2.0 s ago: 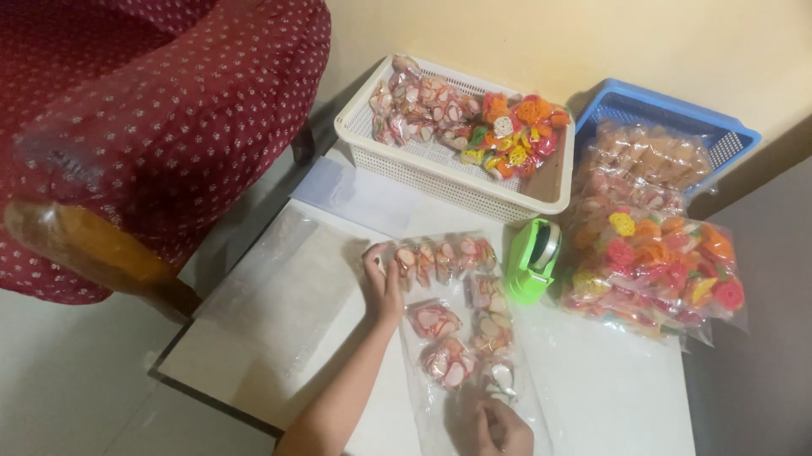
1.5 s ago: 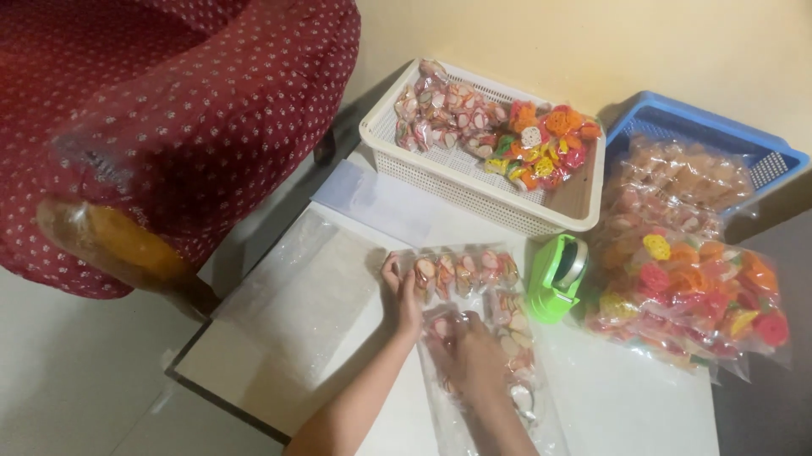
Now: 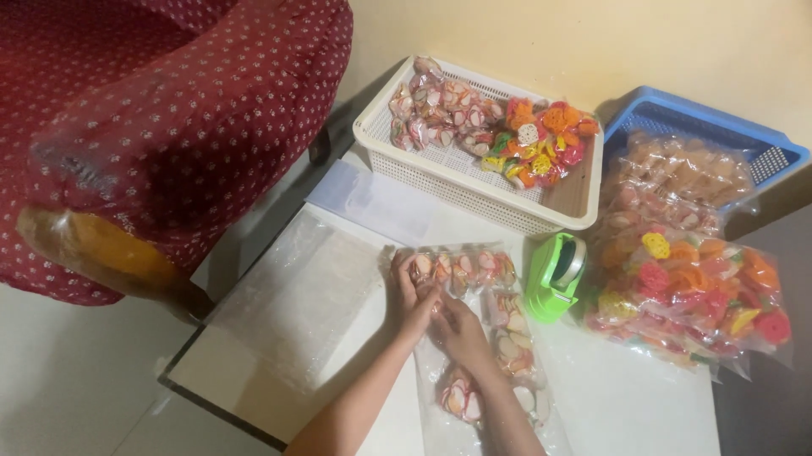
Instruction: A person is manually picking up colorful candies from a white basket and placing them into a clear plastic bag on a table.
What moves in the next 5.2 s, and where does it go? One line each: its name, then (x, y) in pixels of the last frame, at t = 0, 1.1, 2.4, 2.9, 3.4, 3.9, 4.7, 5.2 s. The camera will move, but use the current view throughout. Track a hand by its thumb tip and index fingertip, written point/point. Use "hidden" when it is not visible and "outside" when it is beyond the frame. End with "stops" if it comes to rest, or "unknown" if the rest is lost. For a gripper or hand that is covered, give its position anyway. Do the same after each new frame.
small packet of pink-white candies: (461, 395) (461, 395) (456, 385) (473, 312) (484, 305) hidden hidden hidden
small packet of pink-orange candies: (505, 310) (467, 315) (460, 305) hidden hidden hidden hidden hidden
small packet of orange-cream candies: (514, 352) (514, 352) (514, 352) (514, 352) (514, 352) (514, 352) (534, 344) (520, 333)
left hand: (436, 285)/(415, 253) (435, 283)/(422, 259) (460, 297)/(471, 289) (460, 297)/(470, 287) (460, 296)/(470, 287) (480, 301)/(486, 291) (483, 305)/(491, 296) (481, 304)/(489, 298)
right hand: (428, 313)/(430, 288) (456, 319)/(461, 302) (450, 399)/(454, 369) (467, 330)/(488, 301) (479, 312)/(500, 296) (458, 314)/(464, 286) (475, 344)/(494, 314) (487, 347)/(484, 326)

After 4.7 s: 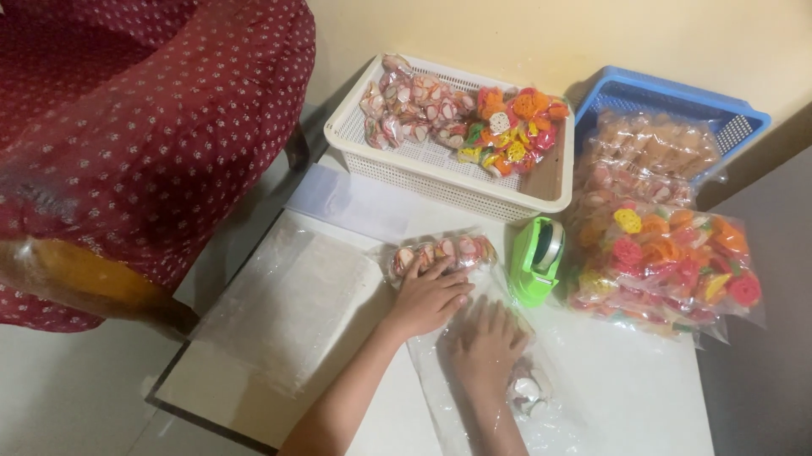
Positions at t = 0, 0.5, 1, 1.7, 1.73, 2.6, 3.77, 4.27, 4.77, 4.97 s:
small packet of orange-cream candies: (510, 329) (492, 321) (477, 297) hidden hidden hidden hidden hidden hidden hidden
small packet of white candies: (527, 388) (527, 388) (527, 388) (527, 388) (527, 388) (541, 405) (511, 344) (498, 310) (496, 308) (491, 293)
left hand: (465, 295)/(474, 286) (464, 295)/(472, 288) (463, 294)/(475, 284) (479, 297)/(488, 282) stops
right hand: (462, 335)/(478, 303) (472, 336)/(468, 316) (475, 308)/(477, 300) (450, 318)/(464, 276) (449, 318)/(464, 275) (477, 379)/(493, 344) (494, 344)/(507, 333) (487, 311)/(496, 308) (492, 318)/(509, 312) (473, 308)/(471, 305)

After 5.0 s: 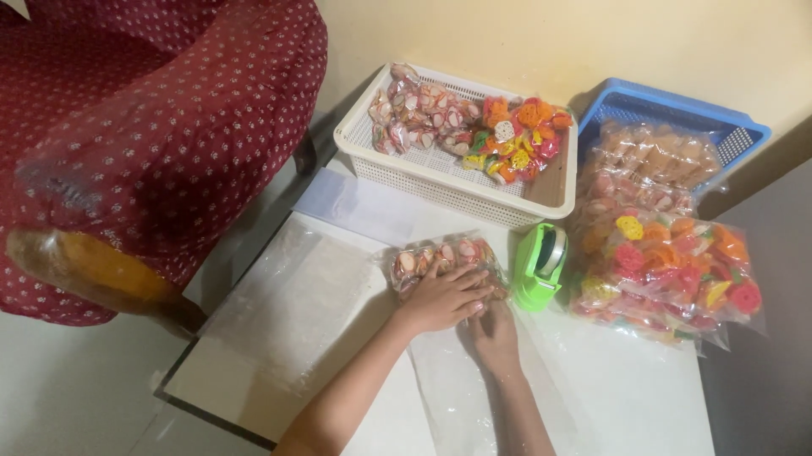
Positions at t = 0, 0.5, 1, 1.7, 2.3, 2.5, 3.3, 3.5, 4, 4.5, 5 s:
left hand: (482, 304)/(493, 288) (482, 307)/(492, 289) (482, 306)/(493, 287) (508, 288)/(515, 277) (488, 290)/(497, 273) (487, 295)/(497, 276) (469, 306)/(481, 283) (470, 315)/(480, 292) (466, 323)/(476, 297) stops
right hand: (475, 309)/(473, 306) (458, 316)/(462, 289) (443, 325)/(440, 301) (479, 327)/(491, 300) (472, 314)/(470, 315) (451, 325)/(455, 295) (462, 322)/(458, 320) (465, 322)/(469, 296) (451, 324)/(455, 305) (444, 381)/(430, 362) (460, 392)/(446, 377)

